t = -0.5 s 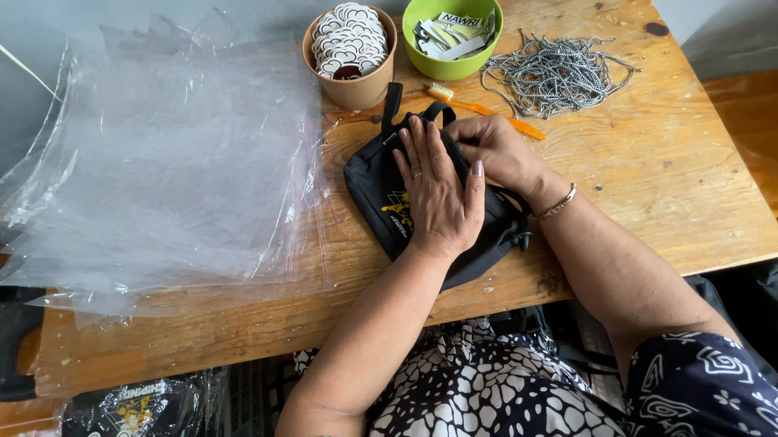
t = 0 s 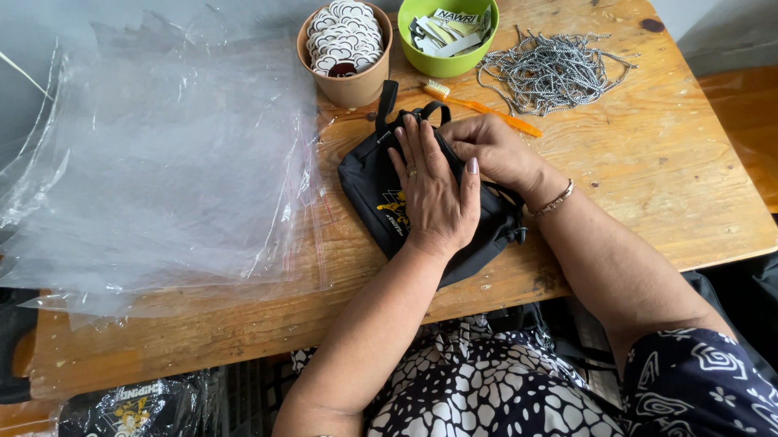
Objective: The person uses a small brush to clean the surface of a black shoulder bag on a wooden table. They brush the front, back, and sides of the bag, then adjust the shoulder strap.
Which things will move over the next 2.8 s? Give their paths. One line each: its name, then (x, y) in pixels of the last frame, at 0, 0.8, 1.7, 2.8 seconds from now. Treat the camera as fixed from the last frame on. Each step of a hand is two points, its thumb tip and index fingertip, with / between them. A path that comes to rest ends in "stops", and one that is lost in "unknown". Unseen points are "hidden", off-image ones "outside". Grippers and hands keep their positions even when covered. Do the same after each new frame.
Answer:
left hand: (475, 163)/(424, 123) (476, 162)/(428, 123) (453, 147)/(404, 122) (466, 151)/(423, 116)
right hand: (438, 145)/(425, 143) (442, 152)/(423, 148) (433, 153)/(423, 154) (438, 120)/(416, 121)

